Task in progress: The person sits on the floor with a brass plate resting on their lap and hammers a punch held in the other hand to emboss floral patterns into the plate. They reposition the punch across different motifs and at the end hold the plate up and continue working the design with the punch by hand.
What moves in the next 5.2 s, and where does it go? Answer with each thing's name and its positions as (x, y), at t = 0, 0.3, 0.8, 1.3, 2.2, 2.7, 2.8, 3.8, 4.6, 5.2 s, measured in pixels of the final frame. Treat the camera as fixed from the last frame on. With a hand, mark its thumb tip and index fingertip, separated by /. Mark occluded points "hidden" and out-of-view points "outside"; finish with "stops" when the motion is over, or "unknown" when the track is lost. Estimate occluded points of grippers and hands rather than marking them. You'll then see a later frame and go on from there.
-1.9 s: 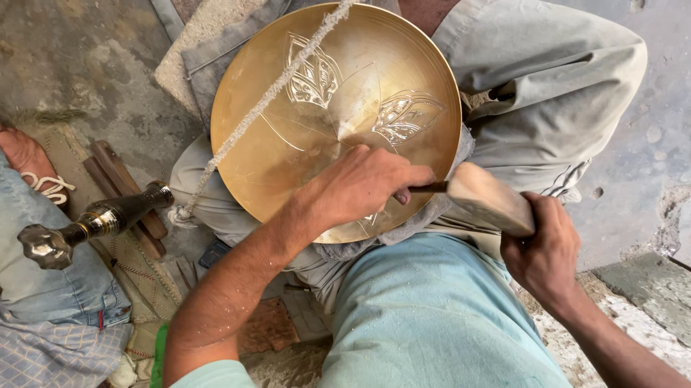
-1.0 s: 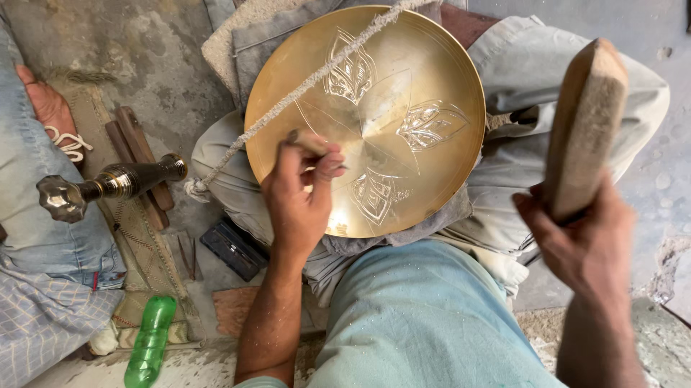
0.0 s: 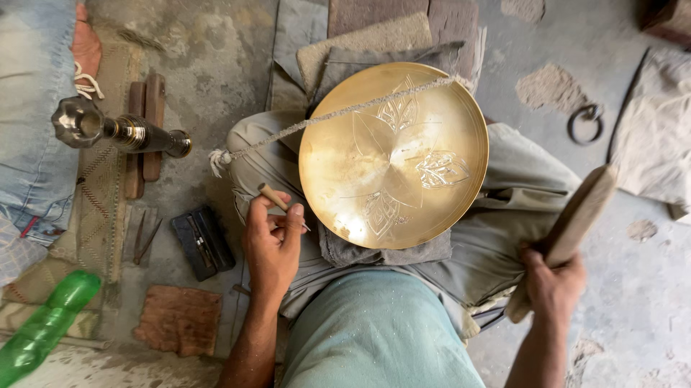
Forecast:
long wooden mallet stick: (565, 239) (562, 241) (566, 242) (573, 240) (450, 111) (441, 116) (377, 150) (436, 119) (418, 128) (378, 151)
engraving punch with wooden handle: (283, 207) (301, 198) (314, 177) (289, 182) (360, 177) (357, 196) hidden hidden (359, 197) (337, 196)
left hand: (297, 207)/(285, 199) (317, 204)/(305, 194) (331, 181)/(318, 173) (308, 185)/(295, 177) (372, 178)/(359, 179) (371, 190)/(358, 189) (372, 189)/(359, 189) (375, 190)/(363, 192) (375, 191)/(360, 193) (378, 195)/(368, 196)
right hand: (527, 241)/(549, 241) (526, 230)/(543, 230) (525, 232)/(543, 233) (534, 240)/(551, 235) (474, 95)/(452, 66) (408, 134)/(400, 114) (387, 132)/(376, 116) (417, 133)/(420, 120) (405, 126)/(403, 110) (407, 134)/(388, 119)

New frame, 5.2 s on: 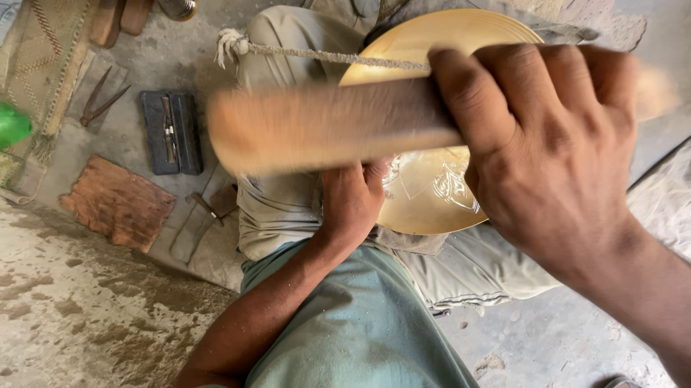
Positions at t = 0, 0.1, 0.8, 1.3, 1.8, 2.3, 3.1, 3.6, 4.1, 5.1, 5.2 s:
long wooden mallet stick: (437, 116) (519, 107) (495, 167) (526, 147) (478, 237) (468, 265) (504, 236) (545, 222) (463, 263) (539, 177) (544, 175)
engraving punch with wooden handle: (348, 143) (344, 141) (315, 126) (302, 154) (390, 137) (425, 179) (398, 147) (399, 144) (421, 199) (409, 141) (399, 144)
left hand: (389, 160)/(378, 156) (388, 155)/(373, 153) (334, 141)/(321, 117) (320, 164)/(312, 162) (388, 156)/(400, 126) (408, 182)/(445, 177) (407, 164)/(400, 146) (411, 163)/(402, 144) (411, 181)/(434, 198) (420, 157)/(408, 140) (418, 159)/(404, 142)
right hand: (483, 111)/(472, 84) (483, 107)/(481, 83) (525, 165)/(532, 147) (502, 171)/(533, 167) (442, 244)/(464, 239) (433, 276)/(466, 270) (514, 242)/(528, 221) (550, 229)/(560, 208) (454, 289)/(479, 283) (558, 195)/(579, 156) (550, 188)/(572, 142)

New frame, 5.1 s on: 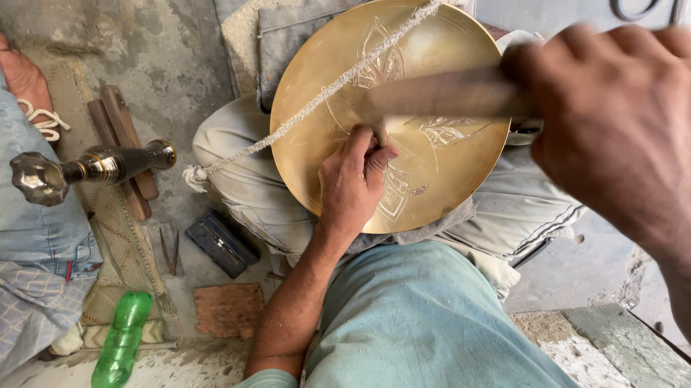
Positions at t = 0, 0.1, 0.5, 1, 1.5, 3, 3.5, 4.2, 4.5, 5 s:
long wooden mallet stick: (513, 92) (514, 89) (512, 109) (556, 148) (549, 187) (558, 184) (555, 218) (561, 199) (532, 210) (533, 221)
engraving punch with wooden handle: (380, 138) (374, 147) (365, 160) (429, 154) (447, 177) (431, 164) (443, 187) (434, 171) (433, 174) (436, 180)
left hand: (398, 145)/(379, 137) (397, 148)/(378, 141) (386, 155)/(371, 157) (434, 169)/(435, 138) (424, 171)/(462, 162) (428, 174)/(442, 152) (422, 182)/(442, 177) (429, 188)/(446, 161) (422, 188)/(443, 169) (421, 188)/(441, 173)
right hand: (548, 91)/(536, 46) (531, 95)/(514, 42) (521, 105)/(504, 67) (545, 186)/(574, 148) (542, 210)/(558, 195) (566, 195)/(570, 168) (521, 237)/(542, 221) (538, 222)/(570, 203) (537, 223)/(562, 195) (539, 232)/(556, 209)

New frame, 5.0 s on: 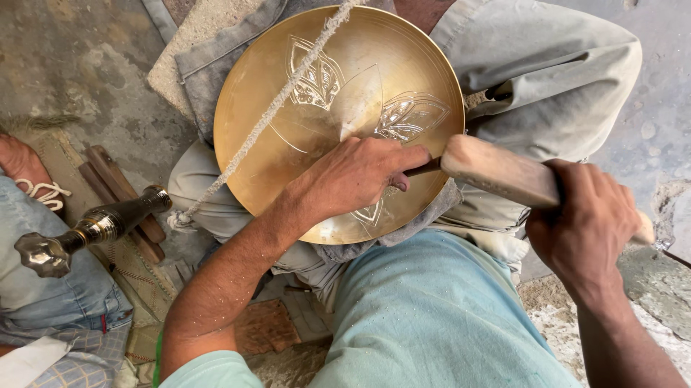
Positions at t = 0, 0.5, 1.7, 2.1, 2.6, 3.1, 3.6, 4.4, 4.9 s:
long wooden mallet stick: (534, 185) (533, 175) (581, 110) (570, 107) (568, 107) (569, 113) (574, 110) (457, 70) (449, 22)
engraving punch with wooden handle: (297, 288) (297, 288) hidden hidden (235, 271) (321, 167) (362, 145) stops
left hand: (406, 180)/(422, 160) (406, 173)/(426, 161) (301, 253)/(304, 261) (282, 263)/(271, 272) (228, 262)/(217, 261) (329, 174)/(313, 152) (377, 149)/(358, 132) (383, 153)/(369, 152) (385, 153)/(369, 151)
right hand: (543, 195)/(556, 168) (538, 203)/(554, 172) (537, 119)/(560, 104) (531, 114)/(556, 98) (527, 115)/(550, 99) (530, 119)/(550, 106) (534, 134)/(561, 111) (457, 51)/(448, 22) (487, 27)/outside

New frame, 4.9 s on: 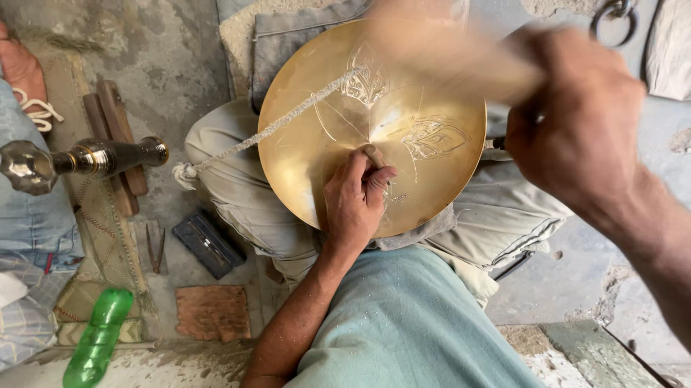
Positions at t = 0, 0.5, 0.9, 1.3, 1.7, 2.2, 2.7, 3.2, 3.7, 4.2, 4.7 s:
long wooden mallet stick: (491, 67) (515, 59) (517, 113) (542, 73) (526, 127) (535, 144) (530, 169) (527, 187) (516, 156) (516, 154) (519, 169)
engraving punch with wooden handle: (376, 160) (379, 162) (381, 171) (383, 163) (385, 170) (392, 174) (396, 175) (406, 177) (385, 175) (380, 177) (383, 182)
left hand: (396, 166)/(381, 161) (399, 171)/(382, 165) (402, 174)/(385, 160) (403, 174)/(385, 158) (406, 180)/(390, 162) (403, 183)/(398, 162) (400, 187)/(404, 152) (409, 195)/(407, 172) (401, 187)/(382, 175) (397, 186)/(381, 174) (398, 193)/(380, 179)
right hand: (521, 81)/(511, 39) (540, 99)/(524, 68) (537, 106)/(521, 87) (548, 116)/(542, 83) (539, 128)/(517, 105) (535, 146)/(520, 117) (532, 174)/(533, 143) (527, 204)/(536, 170) (516, 163)/(516, 134) (516, 148)/(500, 124) (512, 161)/(505, 136)

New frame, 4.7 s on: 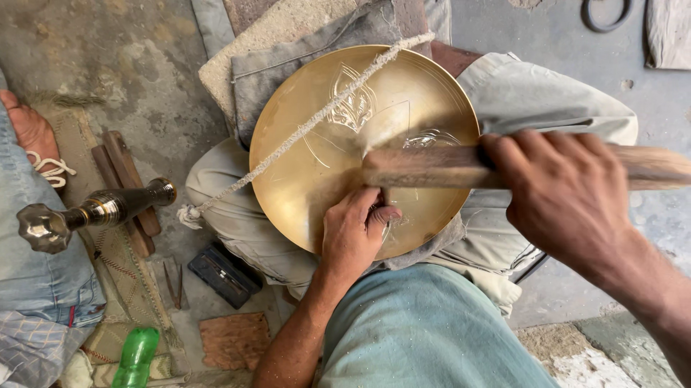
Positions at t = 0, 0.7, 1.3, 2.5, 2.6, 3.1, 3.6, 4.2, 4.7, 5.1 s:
long wooden mallet stick: (524, 168) (547, 119) (523, 131) (521, 202) (545, 139) (520, 191) (516, 217) (522, 219) (520, 226) (509, 191)
left hand: (402, 206)/(383, 195) (405, 209)/(387, 195) (405, 211)/(389, 194) (402, 216)/(386, 203) (403, 216)/(387, 200) (401, 224)/(389, 202) (397, 222)/(382, 207) (393, 223)/(381, 209) stops
right hand: (515, 161)/(504, 136) (534, 185)/(549, 146) (528, 186)/(550, 146) (530, 212)/(528, 179) (535, 204)/(557, 161) (529, 212)/(542, 178) (523, 219)/(512, 189) (521, 227)/(522, 192) stops

